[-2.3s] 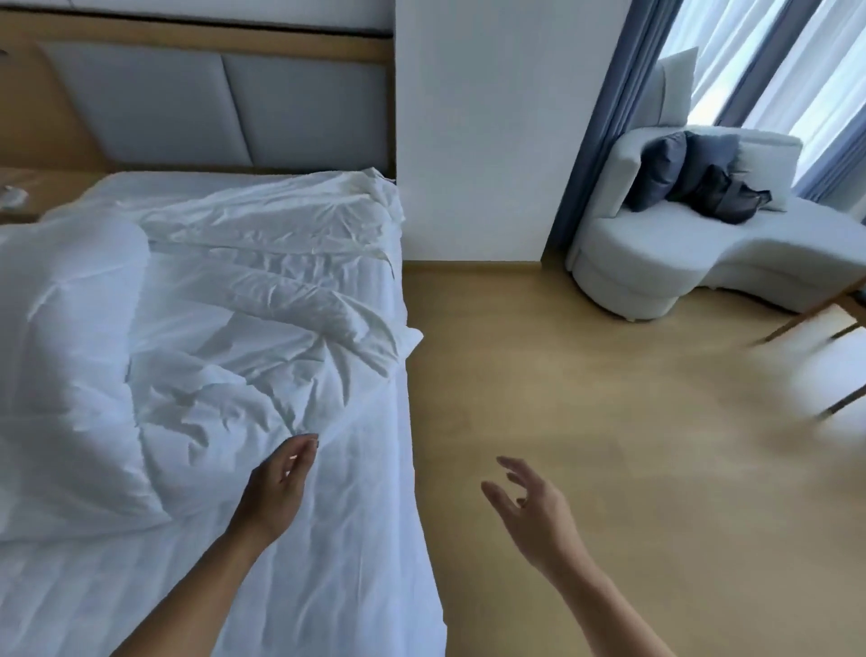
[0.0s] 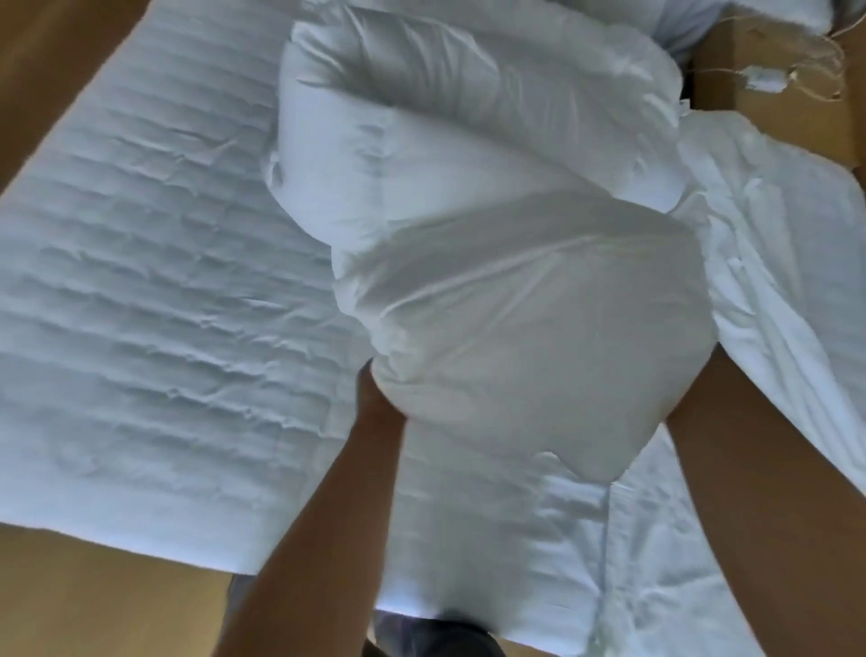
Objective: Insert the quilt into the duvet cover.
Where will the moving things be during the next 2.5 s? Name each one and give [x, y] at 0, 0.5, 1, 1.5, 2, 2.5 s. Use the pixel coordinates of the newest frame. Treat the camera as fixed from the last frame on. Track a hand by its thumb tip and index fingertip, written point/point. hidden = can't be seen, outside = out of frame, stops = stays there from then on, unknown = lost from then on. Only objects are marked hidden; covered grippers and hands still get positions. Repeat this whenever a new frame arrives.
white padded quilt: hidden hidden [360, 238] [372, 264] [293, 252] [374, 283]

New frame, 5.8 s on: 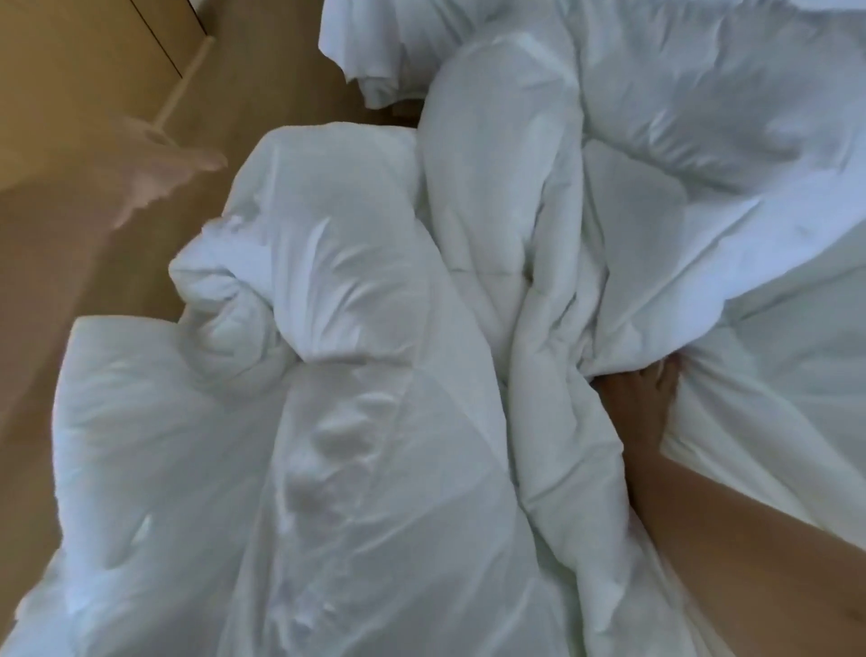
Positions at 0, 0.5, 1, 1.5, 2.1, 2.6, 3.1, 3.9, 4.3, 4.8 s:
white padded quilt: hidden hidden [440, 349] outside outside hidden hidden hidden hidden hidden

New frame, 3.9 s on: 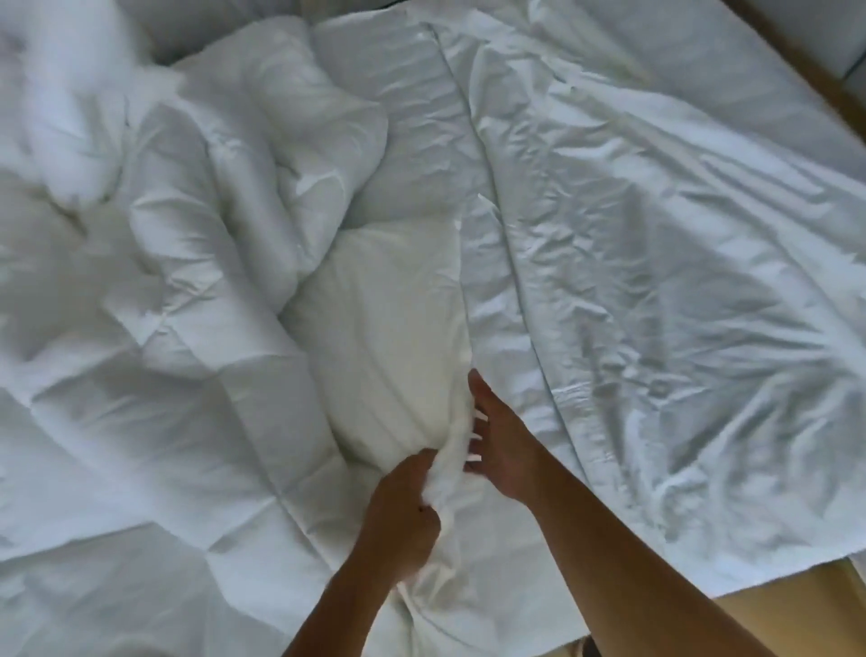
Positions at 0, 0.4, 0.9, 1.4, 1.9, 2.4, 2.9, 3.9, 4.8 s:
white padded quilt: [216, 366] [207, 372] [191, 391] [223, 400] [293, 424] [134, 431] stops
white duvet cover: [677, 298] [677, 298] [677, 298] [712, 340] [707, 351] [761, 338] [718, 300] [763, 289] [818, 312]
left hand: [416, 510]/[434, 450] [428, 340]/[431, 355] [448, 537]/[409, 494] [300, 583]/[269, 514] [593, 579]/[568, 507] [775, 503]/[739, 468] [697, 478]/[693, 497] outside unknown
right hand: [458, 374]/[444, 398] [554, 262]/[553, 272] [504, 622]/[475, 572] [623, 554]/[633, 542] [607, 489]/[615, 478] [750, 459]/[765, 472] outside outside unknown

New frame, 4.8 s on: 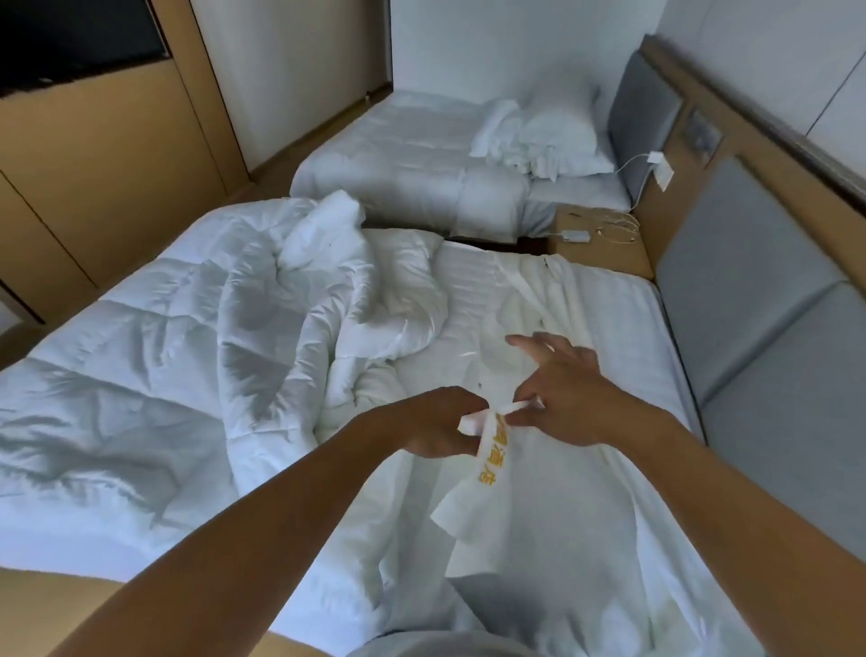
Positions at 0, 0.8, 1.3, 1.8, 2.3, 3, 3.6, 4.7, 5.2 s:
white duvet cover: [555, 488] [502, 463] [582, 441] [629, 436] [644, 447] [620, 417] [585, 405] [572, 410] [578, 420]
left hand: [493, 450]/[492, 438] [480, 329]/[484, 336] [557, 325]/[567, 323] [637, 310]/[635, 328] [682, 335]/[671, 335] [597, 346]/[597, 344] [574, 284]/[591, 281] [570, 307]/[581, 288] [578, 325]/[587, 302]
right hand: [504, 421]/[517, 430] [481, 342]/[470, 366] [583, 317]/[538, 330] [659, 329]/[637, 310] [680, 317]/[665, 324] [590, 280]/[574, 296] [575, 242]/[554, 269] [569, 256]/[562, 260] [583, 275]/[566, 277]

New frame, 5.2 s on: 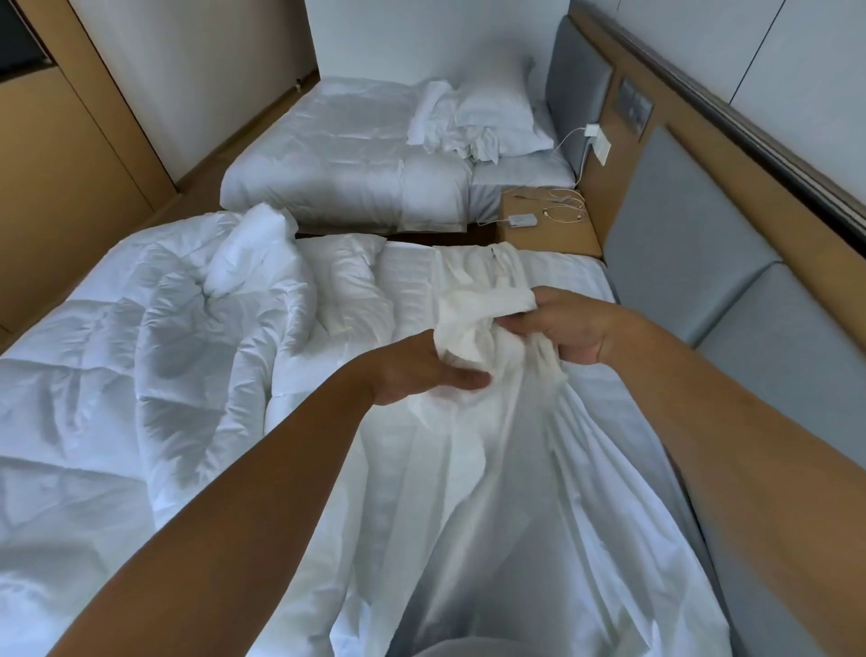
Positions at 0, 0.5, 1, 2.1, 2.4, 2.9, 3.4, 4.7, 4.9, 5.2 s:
white duvet cover: [514, 467] [530, 485] [542, 488] [596, 483] [599, 494] [589, 517] [564, 518] [471, 476] [475, 470] [484, 462]
left hand: [491, 379]/[502, 347] [497, 372]/[506, 360] [496, 374]/[507, 354] [559, 358]/[562, 342] [562, 385]/[559, 358] [534, 414]/[549, 391] [500, 419]/[511, 398] [439, 347]/[458, 322] [456, 356]/[474, 332] [458, 354]/[478, 325]
right hand: [493, 319]/[479, 317] [511, 335]/[492, 330] [525, 387]/[502, 369] [610, 377]/[558, 362] [574, 371]/[543, 364] [531, 380]/[512, 359] [517, 420]/[487, 403] [457, 369]/[435, 345] [447, 343]/[435, 331] [482, 352]/[459, 330]

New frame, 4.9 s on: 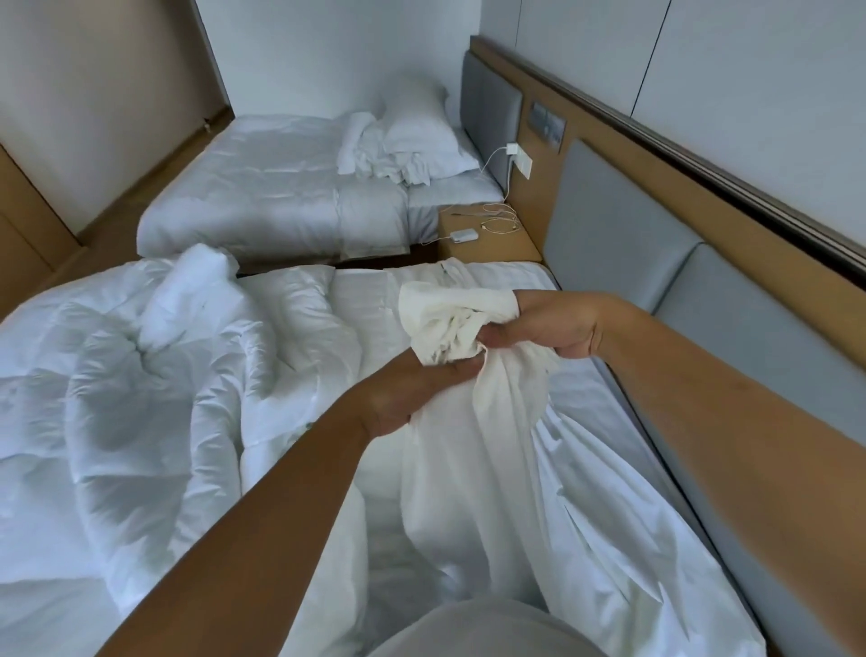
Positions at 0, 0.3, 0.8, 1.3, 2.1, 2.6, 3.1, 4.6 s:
white duvet cover: [521, 461] [525, 452] [525, 436] [510, 436] [510, 434] [487, 430] [480, 427] [480, 431]
left hand: [480, 353]/[492, 327] [480, 351]/[496, 319] [455, 381]/[488, 349] [461, 338]/[473, 317] [445, 324]/[462, 302] [432, 336]/[447, 317] [441, 358]/[457, 324] [410, 317]/[422, 293]
right hand: [476, 339]/[451, 333] [500, 346]/[473, 329] [493, 303]/[472, 295] [465, 345]/[443, 339] [465, 352]/[439, 340] [462, 372]/[434, 360] [452, 334]/[434, 325] [447, 393]/[421, 373]

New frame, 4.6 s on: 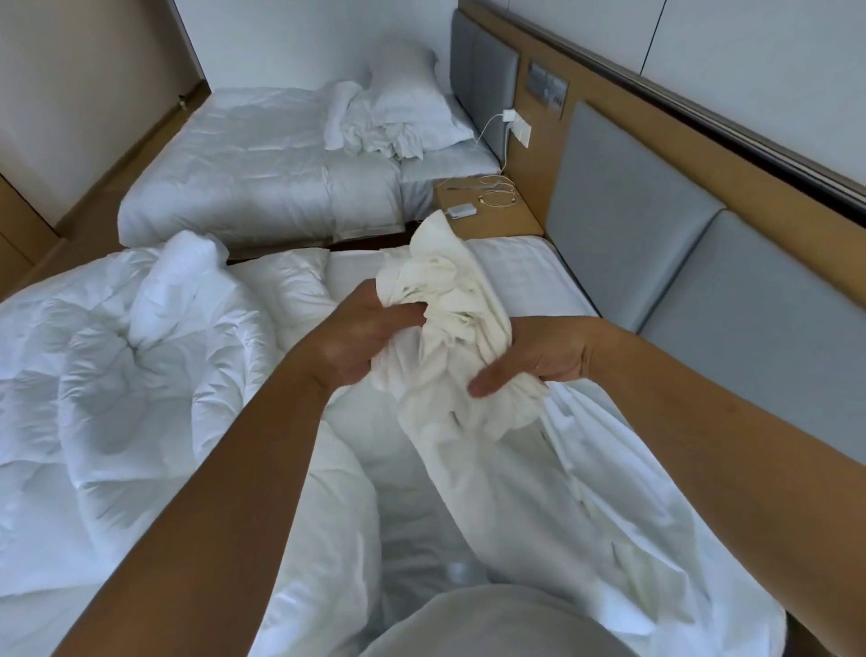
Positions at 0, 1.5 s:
white duvet cover: [514, 433] [563, 401]
left hand: [430, 310]/[443, 282] [507, 279]/[513, 257]
right hand: [475, 391]/[443, 370] [541, 276]/[530, 245]

